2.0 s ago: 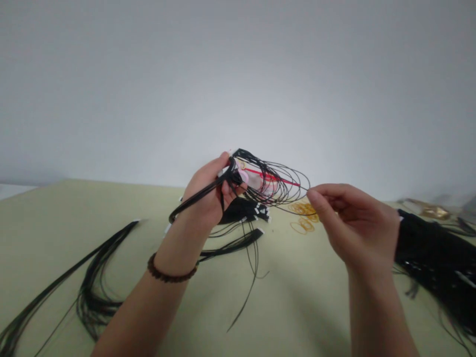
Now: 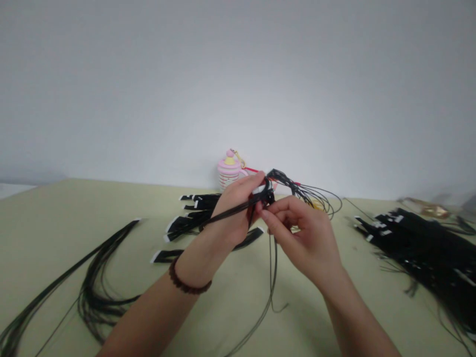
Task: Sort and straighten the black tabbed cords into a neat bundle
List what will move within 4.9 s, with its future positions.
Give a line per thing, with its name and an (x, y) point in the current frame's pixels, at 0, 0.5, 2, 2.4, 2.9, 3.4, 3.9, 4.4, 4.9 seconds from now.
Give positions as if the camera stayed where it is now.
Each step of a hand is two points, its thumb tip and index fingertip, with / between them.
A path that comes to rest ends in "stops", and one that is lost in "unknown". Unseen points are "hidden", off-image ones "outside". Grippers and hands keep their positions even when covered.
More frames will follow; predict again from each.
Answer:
left hand: (268, 173)/(271, 180) (259, 171)/(262, 176) (256, 173)/(261, 173) (253, 170)/(258, 173) (257, 170)/(262, 174) (262, 170)/(267, 176) (273, 175)/(278, 186) stops
right hand: (265, 215)/(267, 218) (276, 221)/(281, 232) (446, 180)/(421, 175) (313, 199)/(313, 196) (297, 207)/(297, 221) (293, 207)/(295, 221) (291, 201)/(289, 205) (293, 201)/(292, 210) (295, 201)/(295, 212)

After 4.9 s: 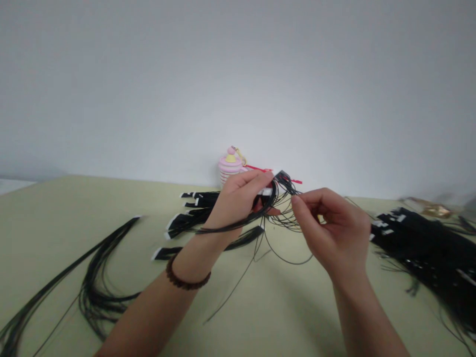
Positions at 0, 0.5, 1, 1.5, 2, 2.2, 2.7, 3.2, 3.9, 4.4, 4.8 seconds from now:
black wire harness with white connectors: (276, 201) (276, 202) (278, 205) (277, 204) (278, 205) (279, 206) (279, 206) (279, 206) (271, 196) (259, 181) (264, 190)
left hand: (276, 174)/(278, 185) (278, 174)/(278, 188) (278, 177)/(282, 188) (278, 177)/(282, 188) (280, 178)/(283, 190) (281, 178)/(284, 192) (283, 180)/(284, 193) (281, 183)/(284, 196) (266, 168)/(270, 178) (235, 151)/(240, 162) (244, 155)/(245, 169)
right hand: (297, 200)/(297, 211) (298, 200)/(295, 211) (296, 206)/(292, 220) (294, 207)/(292, 221) (296, 204)/(290, 216) (296, 204)/(290, 215) (294, 202)/(293, 215) (295, 202)/(294, 215) (291, 205)/(290, 209) (298, 207)/(298, 212) (314, 198)/(313, 201)

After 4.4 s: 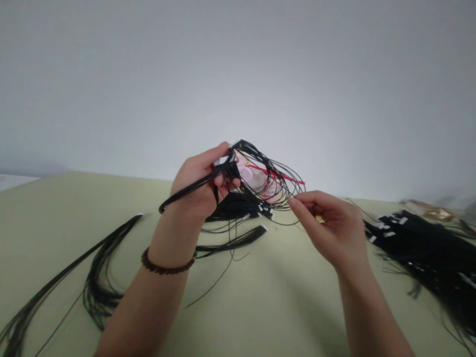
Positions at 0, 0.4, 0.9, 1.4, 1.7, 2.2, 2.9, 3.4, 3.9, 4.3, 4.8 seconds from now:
black wire harness with white connectors: (251, 177) (257, 185) (262, 182) (268, 186) (267, 185) (263, 181) (258, 177) (259, 178) (272, 194) (274, 201) (274, 207)
left hand: (228, 146)/(232, 156) (237, 150)/(237, 163) (250, 155)/(250, 162) (260, 164)/(261, 173) (259, 162)/(261, 174) (244, 151)/(249, 159) (236, 148)/(243, 158) (237, 146)/(246, 157) (258, 162)/(262, 171) (270, 170)/(275, 180) (276, 174)/(282, 187)
right hand: (291, 203)/(291, 208) (307, 194)/(306, 197) (291, 199)/(291, 201) (258, 215)/(261, 231) (260, 218)/(265, 236) (331, 235)/(321, 245) (312, 201)/(311, 189) unknown

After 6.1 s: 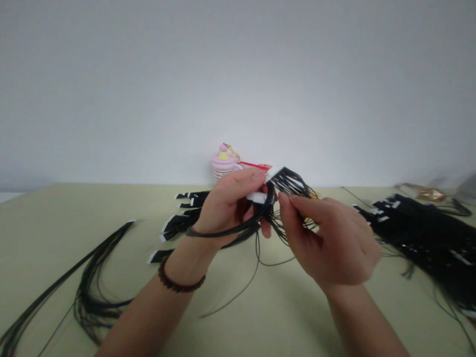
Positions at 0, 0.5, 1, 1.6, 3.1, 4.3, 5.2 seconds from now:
black wire harness with white connectors: (274, 204) (270, 201) (267, 202) (266, 201) (271, 205) (269, 194) (258, 185)
left hand: (269, 177)/(273, 196) (263, 174)/(265, 193) (259, 172)/(267, 196) (257, 170)/(262, 195) (268, 182)/(267, 200) (245, 164)/(246, 170) (243, 166)/(243, 169)
right hand: (284, 205)/(284, 205) (279, 207)/(276, 201) (283, 206)/(278, 210) (282, 206)/(276, 206) (284, 203)/(282, 204) (326, 171)/(330, 166) (331, 184)/(337, 184)

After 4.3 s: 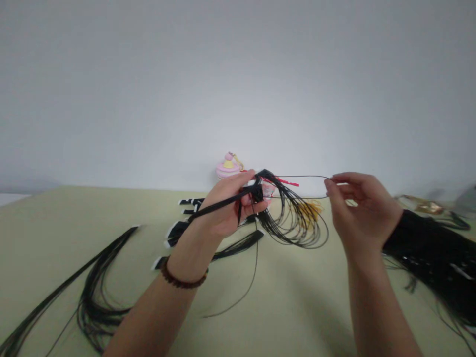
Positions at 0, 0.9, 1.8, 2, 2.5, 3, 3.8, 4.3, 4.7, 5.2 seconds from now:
black wire harness with white connectors: (275, 203) (266, 194) (275, 198) (275, 198) (277, 201) (281, 205) (284, 208) stops
left hand: (254, 174)/(255, 180) (250, 176)/(250, 179) (270, 178)/(273, 185) (272, 179)/(276, 186) (270, 181)/(276, 189) (279, 187)/(282, 203) (286, 190)/(290, 208) (285, 191)/(282, 210) stops
right hand: (329, 183)/(332, 178) (335, 196)/(341, 197) (299, 206)/(297, 216) (299, 206)/(297, 216) (299, 204)/(294, 210) (295, 205)/(290, 211) (297, 206)/(291, 221) (301, 207)/(300, 227) (303, 208)/(303, 228) (298, 208)/(292, 221)

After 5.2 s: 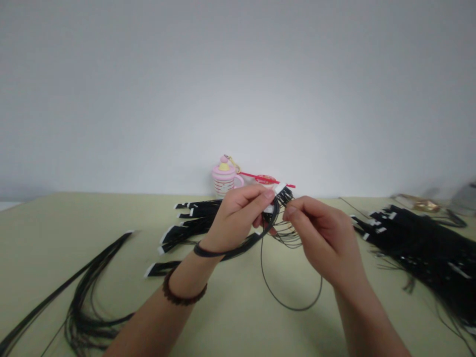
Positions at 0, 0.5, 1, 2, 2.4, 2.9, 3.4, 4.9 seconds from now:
black wire harness with white connectors: (277, 214) (277, 214) (278, 215) (271, 220) (269, 257) (258, 247) (328, 299) (265, 189)
left hand: (275, 193)/(273, 213) (276, 193)/(270, 214) (276, 194)/(272, 215) (275, 195)/(266, 217) (279, 211)/(270, 224) (247, 176)/(246, 189) (279, 251)/(289, 259) unknown
right hand: (289, 211)/(284, 225) (289, 214)/(287, 231) (288, 211)/(285, 224) (282, 212)/(283, 226) (278, 212)/(279, 199) (294, 213)/(290, 208) (385, 180)/(383, 183) (350, 182)/(352, 188)

